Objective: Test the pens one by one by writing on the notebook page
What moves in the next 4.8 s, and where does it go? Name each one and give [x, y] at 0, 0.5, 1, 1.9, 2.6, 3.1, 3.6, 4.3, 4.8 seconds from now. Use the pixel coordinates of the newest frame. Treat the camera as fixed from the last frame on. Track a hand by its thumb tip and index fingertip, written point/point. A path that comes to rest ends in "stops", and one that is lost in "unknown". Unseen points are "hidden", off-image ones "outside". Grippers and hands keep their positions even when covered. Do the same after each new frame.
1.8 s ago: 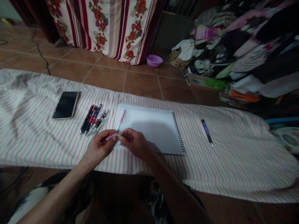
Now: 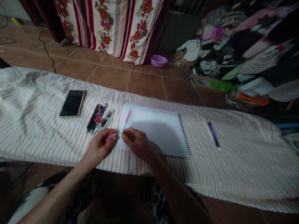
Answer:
right hand: [123, 136]/[121, 135] [122, 138]/[120, 138] [122, 137]/[119, 141] [127, 131]/[124, 130] [125, 134]/[122, 133] [126, 132]/[123, 130] [127, 125]/[129, 128] [127, 123]/[129, 126] [128, 122]/[129, 124]

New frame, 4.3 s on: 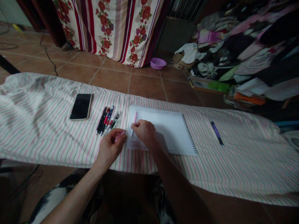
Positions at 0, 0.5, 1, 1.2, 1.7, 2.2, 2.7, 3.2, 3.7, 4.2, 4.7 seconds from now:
pink pen barrel half: [119, 136] [122, 136] [123, 135] [127, 136] [134, 137] [136, 137] [137, 137] stops
pink pen half with ink refill: [135, 119] [136, 120] [146, 116] [151, 115] [156, 116] [158, 116] [159, 117] [153, 122] [153, 122] [154, 125] [155, 127]
left hand: [126, 134]/[124, 133] [129, 135]/[127, 134] [131, 135]/[128, 134] [135, 136]/[132, 134] [142, 137]/[138, 135] unknown
right hand: [135, 125]/[136, 127] [135, 123]/[137, 126] [143, 118]/[142, 124] [146, 116]/[145, 123] [148, 119]/[148, 125] [151, 121]/[150, 125] [151, 123]/[151, 127] [146, 129]/[147, 134] [145, 129]/[145, 133] [144, 132]/[143, 133] [146, 132]/[144, 130]

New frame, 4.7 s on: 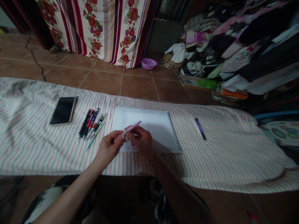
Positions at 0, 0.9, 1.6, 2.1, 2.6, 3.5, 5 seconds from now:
pink pen half with ink refill: [133, 127] [135, 129] [137, 130] [137, 128] [139, 129] [144, 128] [140, 130]
left hand: [125, 136]/[126, 135] [127, 137]/[129, 138] [129, 141]/[132, 139] [128, 140]/[127, 137] [124, 137]/[125, 134] [127, 132]/[122, 130] [125, 131]/[124, 129]
right hand: [126, 132]/[125, 130] [126, 136]/[127, 129] [127, 135]/[132, 135] [129, 132]/[131, 133] [129, 131]/[130, 132] [134, 128]/[135, 129] [130, 128]/[134, 134]

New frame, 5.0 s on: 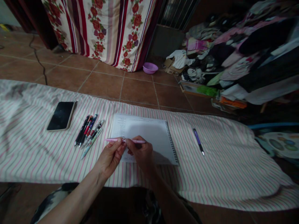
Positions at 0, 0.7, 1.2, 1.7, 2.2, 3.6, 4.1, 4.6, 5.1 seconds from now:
left hand: [121, 140]/[121, 139] [121, 141]/[121, 139] [126, 143]/[126, 144] stops
right hand: [127, 139]/[130, 145] [131, 143]/[135, 134] [132, 146]/[131, 146] [133, 146]/[133, 146] [131, 146]/[132, 145] [131, 147]/[133, 142] [134, 144]/[135, 150] [133, 145]/[134, 144] [133, 146]/[133, 144]

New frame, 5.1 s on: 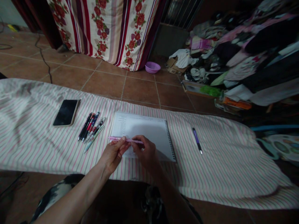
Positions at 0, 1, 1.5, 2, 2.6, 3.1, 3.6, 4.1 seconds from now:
right hand: [132, 142]/[132, 140] [132, 141]/[133, 141] [131, 142]/[132, 143] [133, 141]/[134, 141] [133, 142]/[133, 141] [135, 141]/[139, 132] [132, 140]/[132, 139] [131, 141]/[133, 136]

